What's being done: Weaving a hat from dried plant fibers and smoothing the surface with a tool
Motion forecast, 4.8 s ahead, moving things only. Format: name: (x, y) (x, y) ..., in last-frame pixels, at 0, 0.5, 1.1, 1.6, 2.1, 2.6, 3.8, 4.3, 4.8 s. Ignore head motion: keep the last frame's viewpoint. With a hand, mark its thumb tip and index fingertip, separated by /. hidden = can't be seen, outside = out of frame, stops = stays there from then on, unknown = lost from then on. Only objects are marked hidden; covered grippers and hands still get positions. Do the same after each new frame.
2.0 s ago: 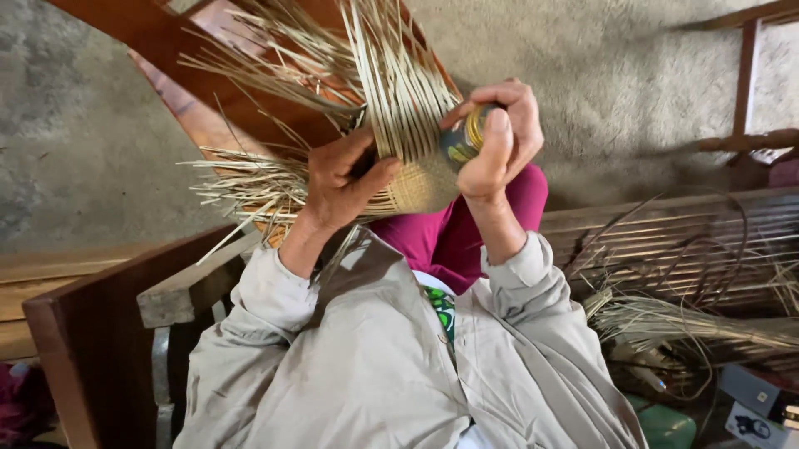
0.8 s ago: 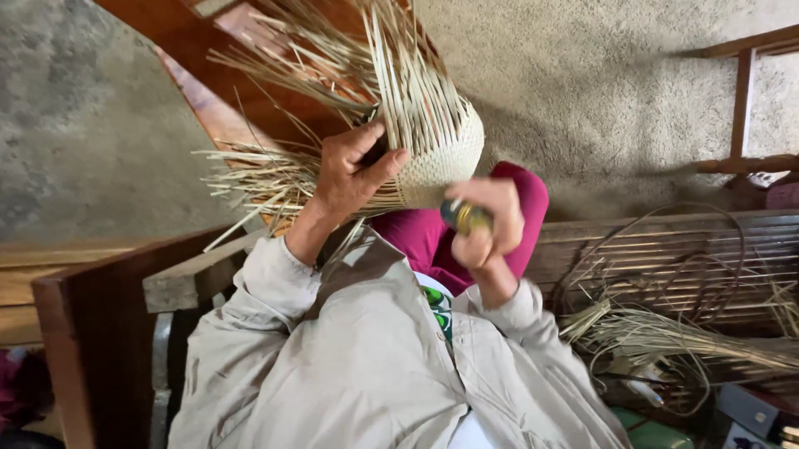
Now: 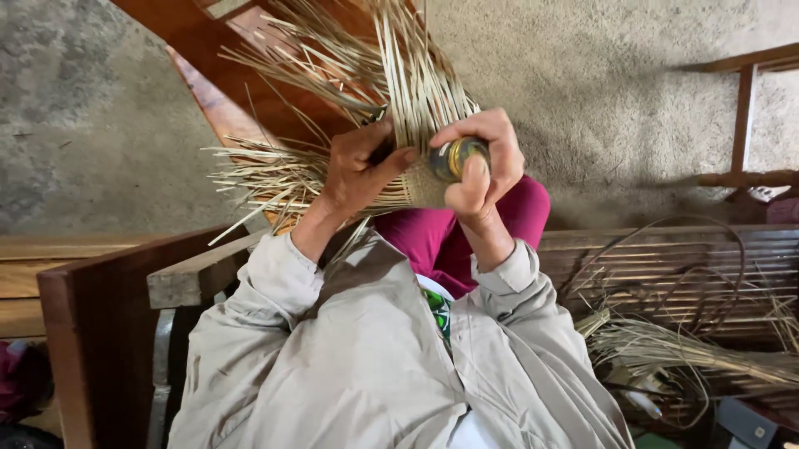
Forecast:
small dark jar with gold lid: (456, 158) (458, 157) (476, 176) (470, 181) (475, 182) (492, 180) (503, 133) (513, 118) (503, 126)
left hand: (419, 148)/(406, 137) (414, 147)/(405, 138) (423, 147)/(415, 125) (418, 148)/(408, 131) (418, 146)/(411, 121) (419, 149)/(409, 135) (411, 145)/(405, 131) (421, 144)/(408, 139) (421, 143)/(388, 155)
right hand: (472, 160)/(442, 145) (474, 156)/(445, 144) (494, 174)/(460, 157) (488, 178)/(457, 164) (493, 177)/(460, 159) (512, 175)/(479, 159) (533, 131)/(497, 122) (551, 89)/(517, 86) (540, 99)/(513, 98)

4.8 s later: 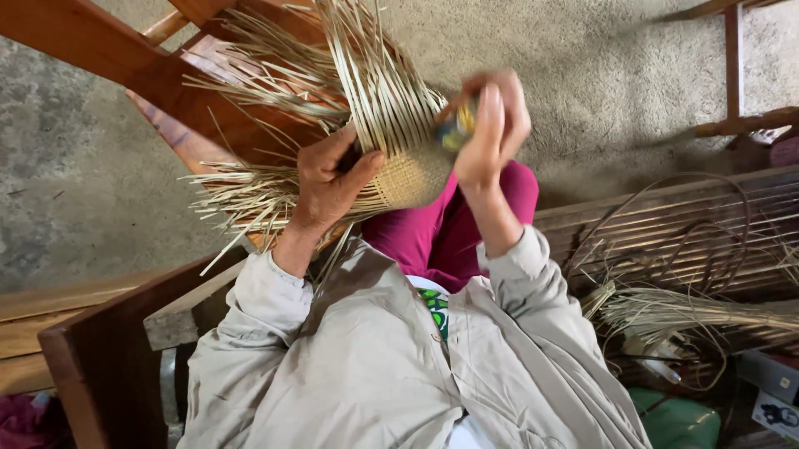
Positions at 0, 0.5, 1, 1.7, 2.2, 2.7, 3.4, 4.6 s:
small dark jar with gold lid: (457, 127) (449, 141) (451, 145) (439, 205) (434, 210) (434, 201) (429, 212) (444, 209)
left hand: (380, 155)/(349, 172) (379, 154)/(348, 168) (377, 156)/(365, 134) (378, 158)/(365, 132) (379, 156)/(367, 131) (381, 154)/(367, 131) (339, 121)/(332, 113) (364, 134)/(348, 103)
right hand: (488, 96)/(462, 97) (481, 124)/(450, 118) (487, 133)/(449, 124) (443, 216)/(424, 185) (426, 222)/(417, 194) (434, 208)/(417, 181) (450, 175)/(440, 158) (457, 156)/(439, 173)

